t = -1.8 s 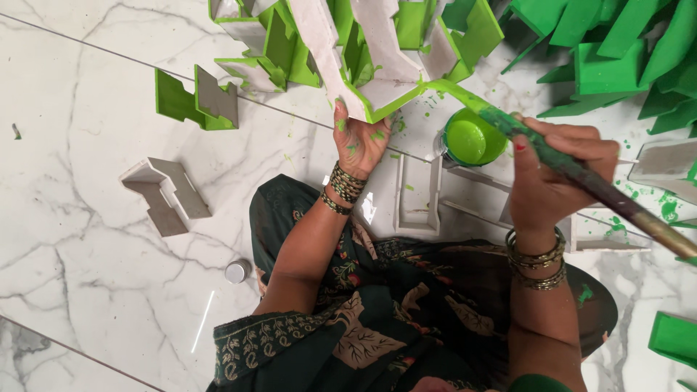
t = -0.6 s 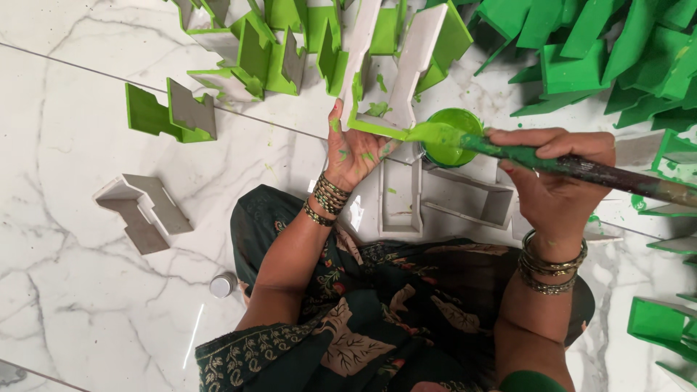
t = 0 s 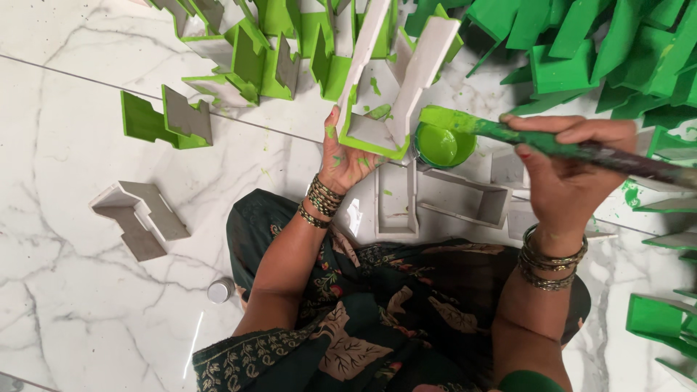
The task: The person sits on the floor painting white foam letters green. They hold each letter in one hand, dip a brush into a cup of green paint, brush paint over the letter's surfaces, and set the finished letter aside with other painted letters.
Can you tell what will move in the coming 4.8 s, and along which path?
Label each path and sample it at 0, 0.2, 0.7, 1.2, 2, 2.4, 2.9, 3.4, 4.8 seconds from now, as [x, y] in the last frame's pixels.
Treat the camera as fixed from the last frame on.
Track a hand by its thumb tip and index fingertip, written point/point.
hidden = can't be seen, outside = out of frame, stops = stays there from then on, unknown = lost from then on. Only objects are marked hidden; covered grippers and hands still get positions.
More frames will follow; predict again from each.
paint-stained long paintbrush: [561, 148] [563, 143] [558, 156] [560, 156] [553, 179] [552, 177] [573, 152] [548, 163] [532, 163]
right hand: [516, 140]/[570, 139] [530, 138]/[585, 137] [517, 150]/[573, 142] [512, 151]/[568, 140] [500, 175]/[530, 170] [497, 176]/[529, 170] [529, 147]/[570, 145] [491, 155]/[504, 161] [485, 148]/[495, 153]

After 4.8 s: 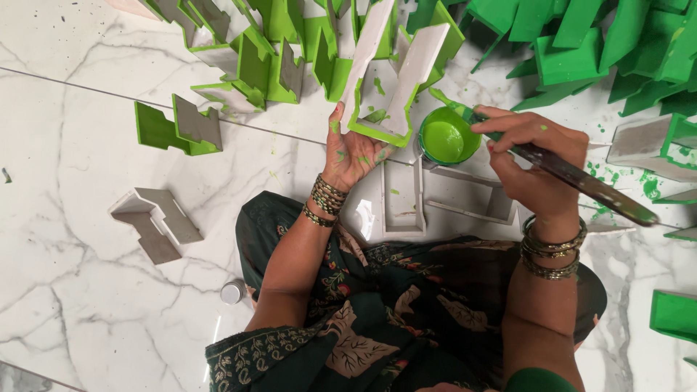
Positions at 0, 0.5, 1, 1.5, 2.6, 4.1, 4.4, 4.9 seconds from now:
white and lime green U-shaped foam letter: [394, 83] [395, 82] [397, 84] [400, 89] [394, 86] [402, 101] stops
paint-stained long paintbrush: [536, 156] [532, 160] [571, 131] [554, 143] [516, 140] [584, 124] [599, 112] [594, 114]
left hand: [337, 103]/[384, 108] [339, 104]/[383, 108] [339, 106]/[386, 113] [343, 112]/[391, 120] [340, 108]/[386, 117] [342, 113]/[388, 116] [342, 115]/[387, 120] [343, 115]/[384, 122]
right hand: [488, 142]/[497, 147] [486, 143]/[495, 147] [518, 125]/[552, 117] [495, 130]/[520, 125] [478, 134]/[490, 133] [565, 117]/[609, 116] [580, 104]/[622, 110] [583, 111]/[626, 115]

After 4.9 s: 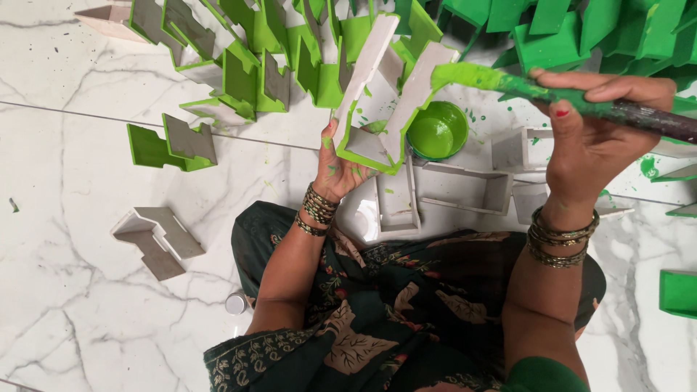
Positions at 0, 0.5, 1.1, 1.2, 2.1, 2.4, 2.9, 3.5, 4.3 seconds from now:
white and lime green U-shaped foam letter: [390, 106] [389, 107] [382, 95] [380, 94] [382, 93] [382, 93] [382, 91] [383, 95] [394, 105]
paint-stained long paintbrush: [568, 99] [576, 97] [455, 107] [447, 113] [480, 106] [490, 106] [492, 102] [573, 97] [582, 86]
right hand: [557, 98]/[601, 98] [593, 95]/[632, 89] [441, 121]/[445, 109] [437, 127]/[439, 115] [467, 113]/[468, 106] [479, 114]/[481, 104] [477, 111]/[480, 101] [583, 95]/[627, 86] [582, 90]/[633, 81]

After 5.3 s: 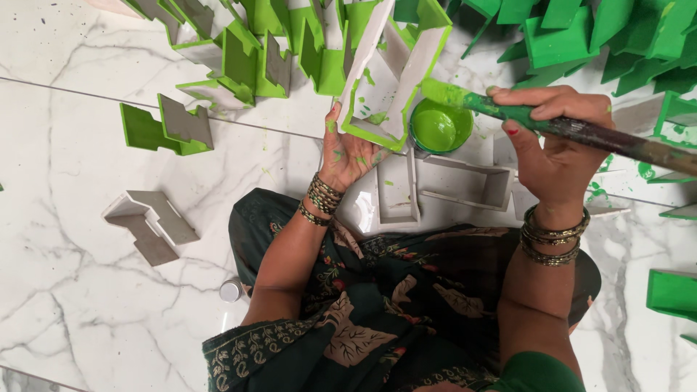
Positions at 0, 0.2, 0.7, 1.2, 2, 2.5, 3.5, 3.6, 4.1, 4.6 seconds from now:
white and lime green U-shaped foam letter: [392, 83] [391, 82] [408, 91] [408, 91] [403, 87] [403, 87] [409, 95] [410, 95] [413, 96] [417, 99]
paint-stained long paintbrush: [555, 125] [552, 128] [539, 135] [535, 150] [506, 150] [517, 146] [555, 113] [549, 118] [560, 117] [577, 102]
left hand: [334, 104]/[381, 101] [334, 103]/[383, 102] [352, 110]/[392, 112] [352, 110]/[392, 111] [349, 108]/[390, 113] [348, 108]/[390, 114] [354, 112]/[394, 116] stops
right hand: [501, 121]/[542, 107] [492, 125]/[526, 110] [497, 129]/[538, 122] [479, 139]/[500, 138] [458, 136]/[472, 136] [466, 129]/[482, 130] [525, 104]/[570, 101] [526, 111]/[569, 106] [541, 106]/[587, 103] [572, 101]/[621, 104]

